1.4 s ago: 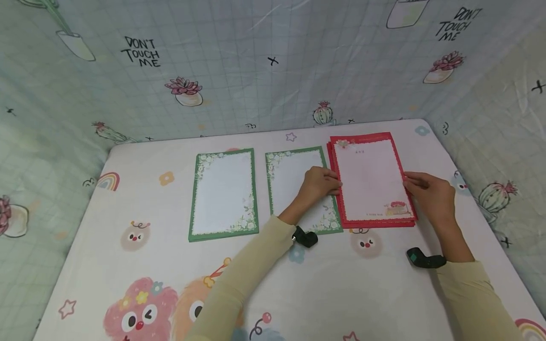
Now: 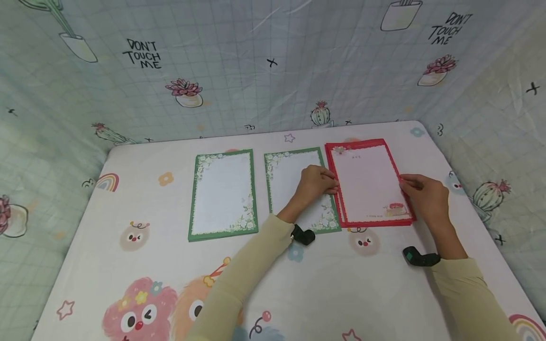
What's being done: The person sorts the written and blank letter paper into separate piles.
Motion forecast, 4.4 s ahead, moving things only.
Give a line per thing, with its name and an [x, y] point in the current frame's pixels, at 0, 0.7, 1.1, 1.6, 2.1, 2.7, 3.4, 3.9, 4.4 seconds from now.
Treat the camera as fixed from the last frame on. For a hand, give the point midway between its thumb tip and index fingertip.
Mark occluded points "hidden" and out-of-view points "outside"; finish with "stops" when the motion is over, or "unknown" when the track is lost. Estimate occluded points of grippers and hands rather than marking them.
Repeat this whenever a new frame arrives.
left hand: [336, 180] [336, 179] [335, 178] [336, 178] [331, 178] [290, 174] [268, 179] stops
right hand: [403, 180] [401, 181] [400, 182] [400, 182] [399, 182] [392, 178] [350, 189] [339, 189] [334, 189]

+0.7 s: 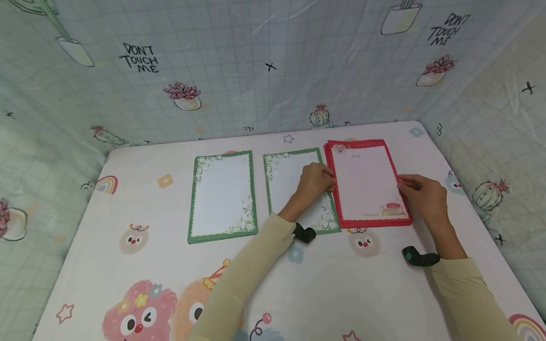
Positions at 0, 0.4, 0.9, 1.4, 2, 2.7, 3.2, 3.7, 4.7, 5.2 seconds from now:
left hand: [335, 179] [335, 179] [335, 179] [331, 179] [289, 175] [267, 181] stops
right hand: [400, 181] [399, 182] [399, 183] [398, 182] [391, 178] [349, 189] [338, 190] [333, 190] [330, 195] [327, 188]

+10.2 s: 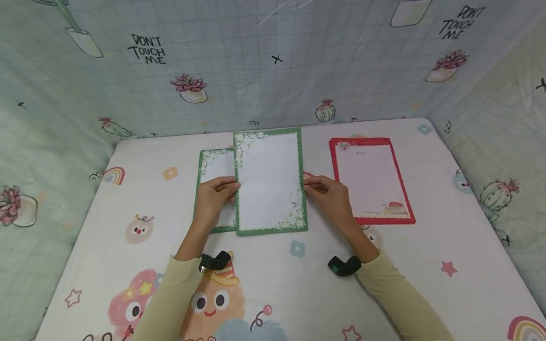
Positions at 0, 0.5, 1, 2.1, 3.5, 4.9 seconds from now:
green-bordered letter paper: [270, 181] [265, 182] [257, 180] [240, 183] [229, 189] [228, 189]
left hand: [236, 182] [232, 185] [223, 185] [207, 187] [197, 187] [196, 189]
right hand: [303, 185] [299, 185] [290, 182] [271, 185] [257, 188] [258, 188]

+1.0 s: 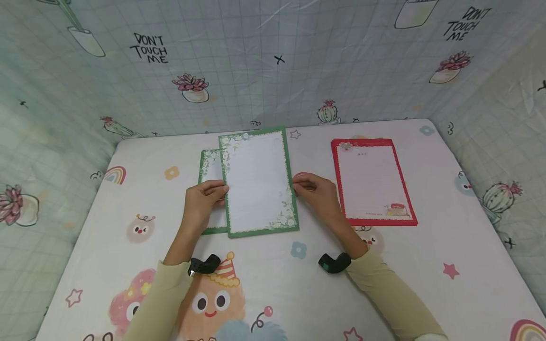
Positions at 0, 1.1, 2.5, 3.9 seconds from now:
green-bordered letter paper: [258, 181] [242, 183] [231, 189] [229, 189]
left hand: [225, 185] [209, 187] [199, 187] [197, 189]
right hand: [292, 183] [272, 185] [258, 188] [259, 189]

